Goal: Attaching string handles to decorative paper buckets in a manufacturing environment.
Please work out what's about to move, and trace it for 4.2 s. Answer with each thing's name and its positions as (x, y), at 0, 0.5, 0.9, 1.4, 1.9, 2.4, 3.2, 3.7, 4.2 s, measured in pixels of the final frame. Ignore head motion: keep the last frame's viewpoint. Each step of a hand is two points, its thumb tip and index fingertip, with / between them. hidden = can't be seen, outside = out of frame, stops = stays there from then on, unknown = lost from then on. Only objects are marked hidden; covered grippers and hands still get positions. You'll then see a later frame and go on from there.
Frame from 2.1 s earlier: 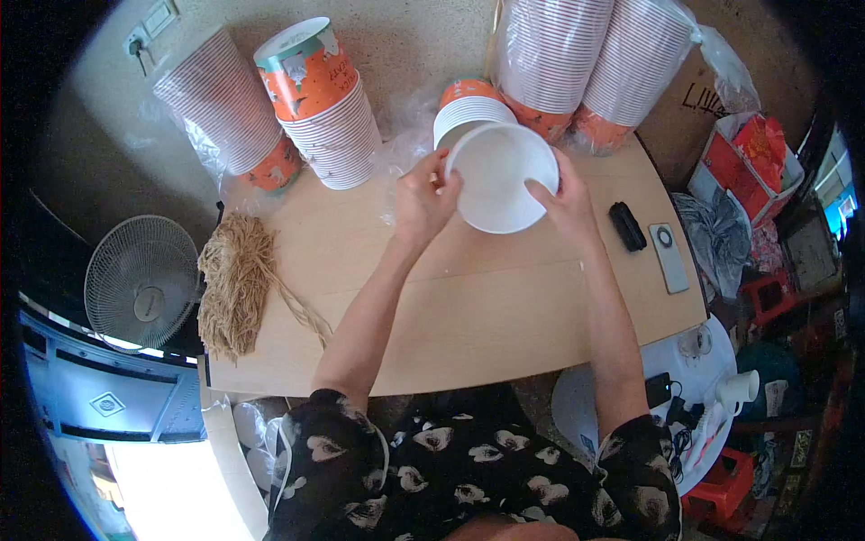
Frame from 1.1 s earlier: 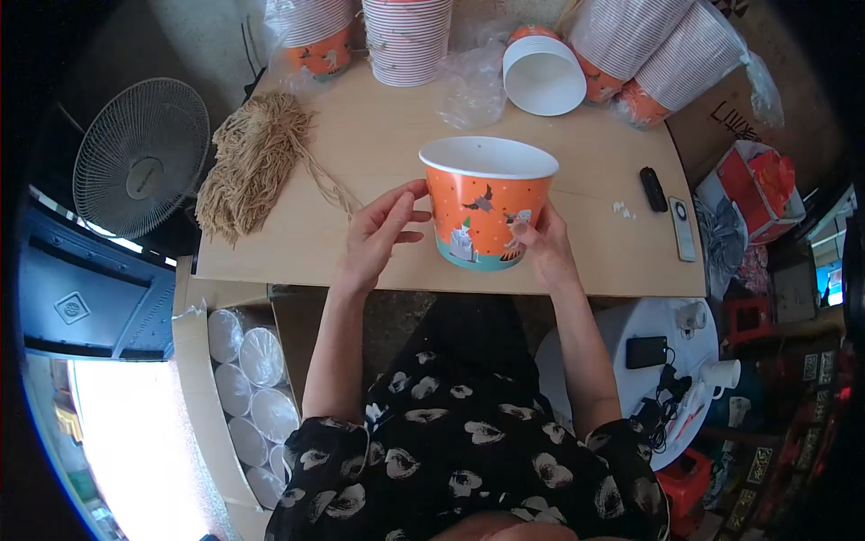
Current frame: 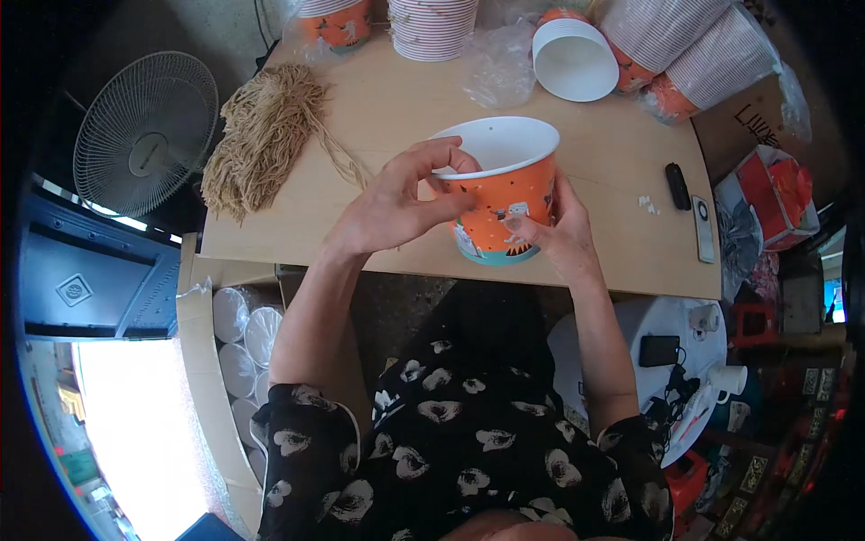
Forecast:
orange paper bucket with white interior: (497, 189) (501, 182) (519, 155) (503, 129) stops
single piece of tan twine: hidden hidden hidden (375, 214) (459, 261) (501, 269) (512, 256) (501, 249) (509, 243)
left hand: (466, 203)/(469, 187) (470, 206)/(479, 194) (481, 228)/(489, 189) (385, 202)/(376, 199) (461, 279)/(453, 278) (502, 260)/(499, 256) (506, 257)/(505, 252) (496, 241)/(485, 241) (501, 174)/(519, 150)
right hand: (510, 222)/(534, 158) (513, 223)/(543, 157) (531, 211)/(552, 158) (555, 158)/(559, 134) (504, 261)/(486, 239) (511, 269)/(500, 264) (519, 263)/(517, 255) (517, 260)/(517, 257) (534, 209)/(538, 201)

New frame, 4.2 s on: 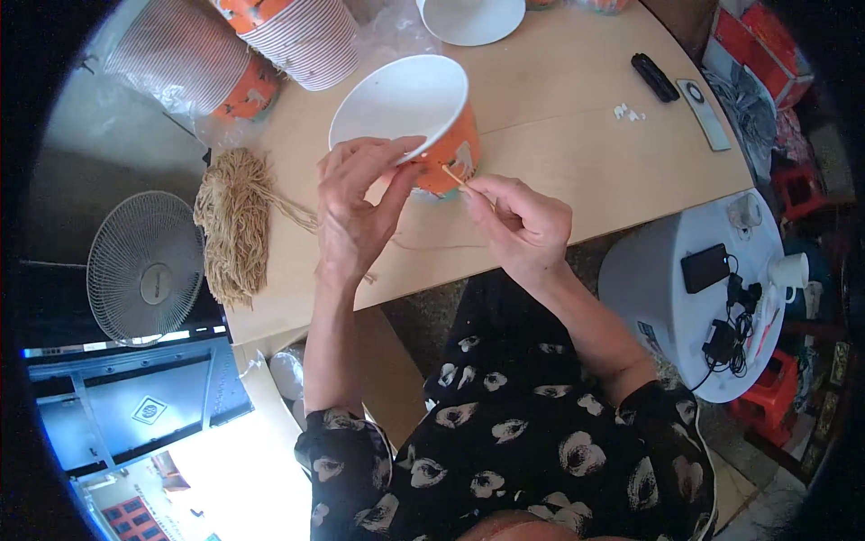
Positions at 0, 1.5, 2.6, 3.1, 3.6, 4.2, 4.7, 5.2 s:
orange paper bucket with white interior: (409, 124) (409, 129) (415, 133) (413, 135) (388, 148) (379, 158) (406, 152) (406, 152)
single piece of tan twine: (457, 245) (459, 248) (467, 223) (477, 237) (505, 210) (515, 199) (530, 167) (541, 143)
left hand: (419, 176)/(420, 145) (435, 180)/(433, 149) (467, 168)/(478, 156) (477, 152)/(466, 122) (469, 186)/(478, 124) (474, 140)/(475, 138) (506, 152)/(506, 161) (512, 162)/(516, 161)
right hand: (469, 195)/(469, 185) (465, 187)/(464, 185) (485, 178)/(486, 175) (484, 168)/(489, 151) (477, 147)/(471, 145) (487, 145)/(482, 122) (549, 164)/(526, 137) (548, 146)/(544, 135)

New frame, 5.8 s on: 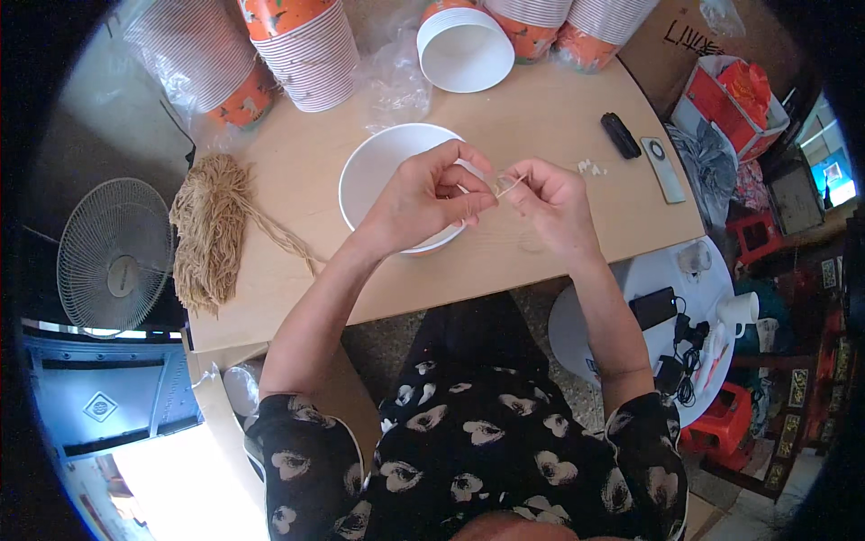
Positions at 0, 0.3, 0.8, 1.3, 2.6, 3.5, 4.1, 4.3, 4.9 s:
single piece of tan twine: (511, 189) (510, 195) (502, 195) (495, 203) (493, 216) (495, 217) (491, 218) (484, 223) (493, 222)
left hand: (486, 203)/(495, 183) (483, 199)/(488, 188) (477, 194)/(480, 195) (479, 202)/(479, 202) (481, 216)/(483, 208) (485, 221)/(489, 214) (481, 222)/(482, 211) (477, 226)/(479, 215) (480, 226)/(480, 219)
right hand: (504, 183)/(500, 183) (496, 188)/(495, 193) (504, 202)/(494, 193) (497, 193)/(492, 183) (493, 216)/(491, 206) (504, 212)/(504, 214) (499, 207)/(489, 207) (490, 219)/(485, 214) (504, 210)/(493, 213)

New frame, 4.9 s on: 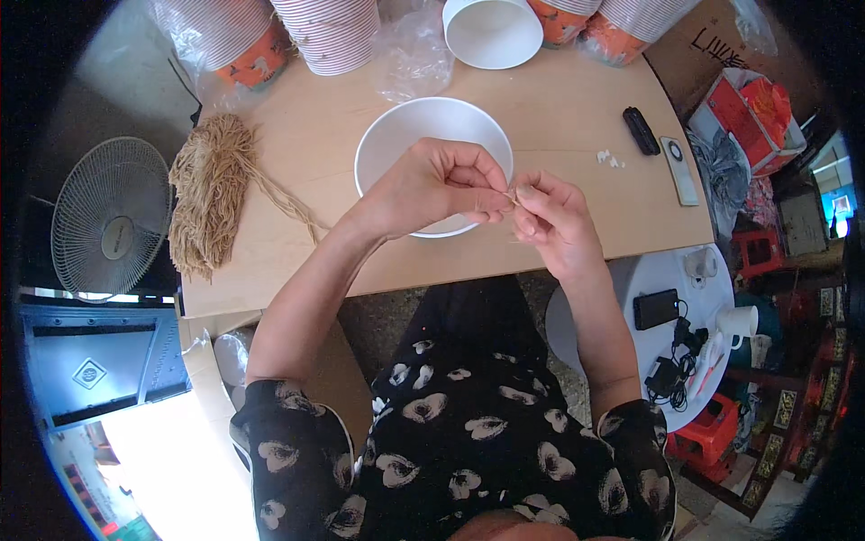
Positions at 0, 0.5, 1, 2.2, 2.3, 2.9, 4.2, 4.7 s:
orange paper bucket with white interior: (434, 166) (434, 166) (434, 166) (434, 166) (434, 166) (429, 164) (382, 143) (382, 143)
single piece of tan twine: (514, 200) (514, 201) (511, 197) (527, 190) (528, 188) (520, 238) (389, 202) (359, 252)
left hand: (501, 202)/(501, 196) (502, 205)/(503, 196) (499, 199)/(501, 193) (506, 204)/(515, 193) (508, 204)/(515, 195) (477, 236)/(487, 225) (475, 338)/(493, 252) (428, 330)/(428, 317)
right hand: (526, 189)/(514, 191) (523, 191)/(516, 192) (528, 186)/(520, 192) (538, 172)/(528, 172) (535, 175)/(526, 174) (580, 254)/(583, 258) (470, 301)/(467, 297) (448, 320)/(449, 317)

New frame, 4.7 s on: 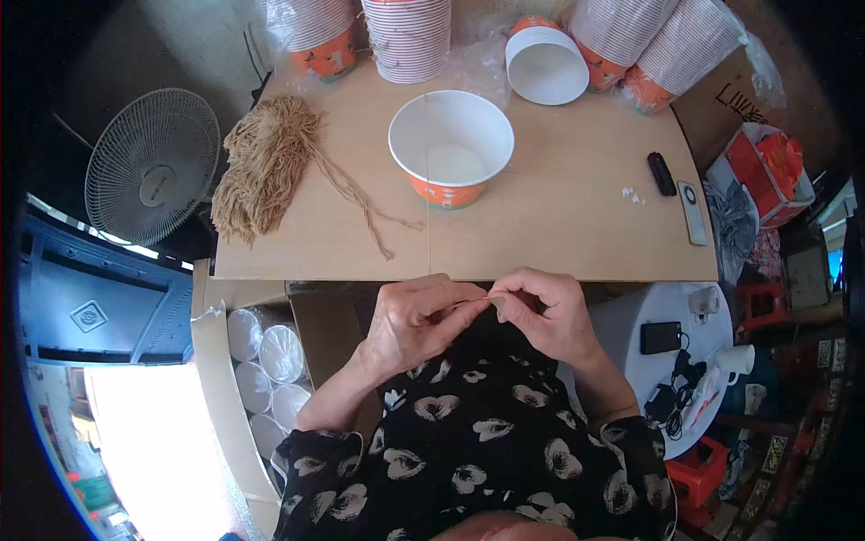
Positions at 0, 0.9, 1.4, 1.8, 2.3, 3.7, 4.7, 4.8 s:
orange paper bucket with white interior: (450, 147) (450, 147) (450, 147) (449, 152) (467, 163) (461, 152) (487, 130) (487, 130)
single piece of tan twine: (428, 230) (429, 214) (423, 208) (421, 194) (421, 164) (440, 146) (494, 128) (493, 137)
left hand: (477, 307)/(480, 294) (478, 278)/(479, 269) (464, 269)/(465, 259) (443, 250)/(441, 244) (452, 219)/(451, 219) (418, 206)/(418, 196) (470, 146)/(477, 140) (476, 146)/(481, 141)
right hand: (496, 299)/(497, 298) (493, 261)/(504, 290) (479, 264)/(481, 265) (500, 188)/(495, 172) (484, 205)/(481, 195) (471, 180)/(475, 178) (515, 142)/(506, 132) (504, 151)/(498, 143)

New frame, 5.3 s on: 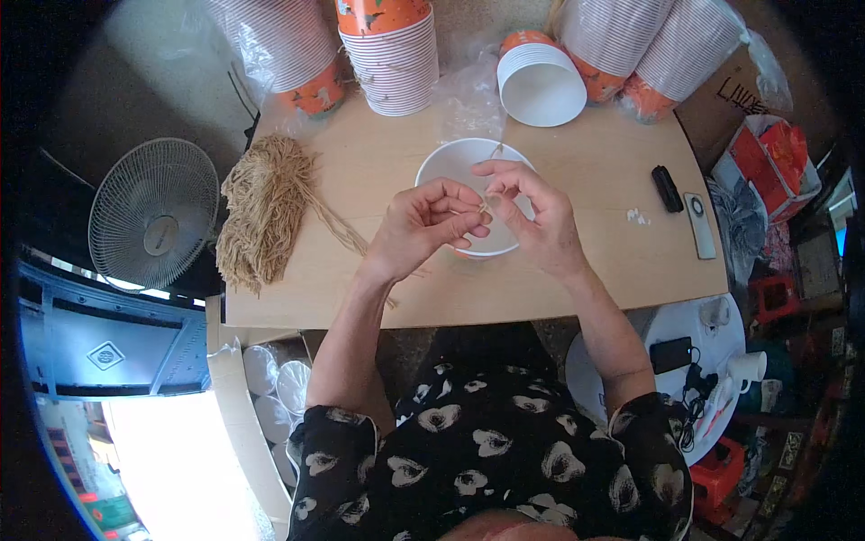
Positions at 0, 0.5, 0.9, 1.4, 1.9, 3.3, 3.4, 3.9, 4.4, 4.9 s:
single piece of tan twine: (487, 202) (481, 208) (459, 210) (454, 214) (450, 203) (462, 219) stops
left hand: (475, 219)/(478, 202) (460, 222)/(467, 207) (455, 229)/(446, 199) (447, 229)/(445, 220) (446, 235)/(442, 224) (448, 230)/(445, 226) (446, 230)/(446, 223) (447, 237)/(452, 218) (448, 238)/(449, 229) (449, 233)/(445, 229)
right hand: (491, 200)/(491, 194) (494, 200)/(492, 201) (466, 206)/(463, 208) (457, 211)/(457, 215) (466, 199)/(454, 202) (458, 241)/(463, 232) (459, 240)/(464, 232) stops

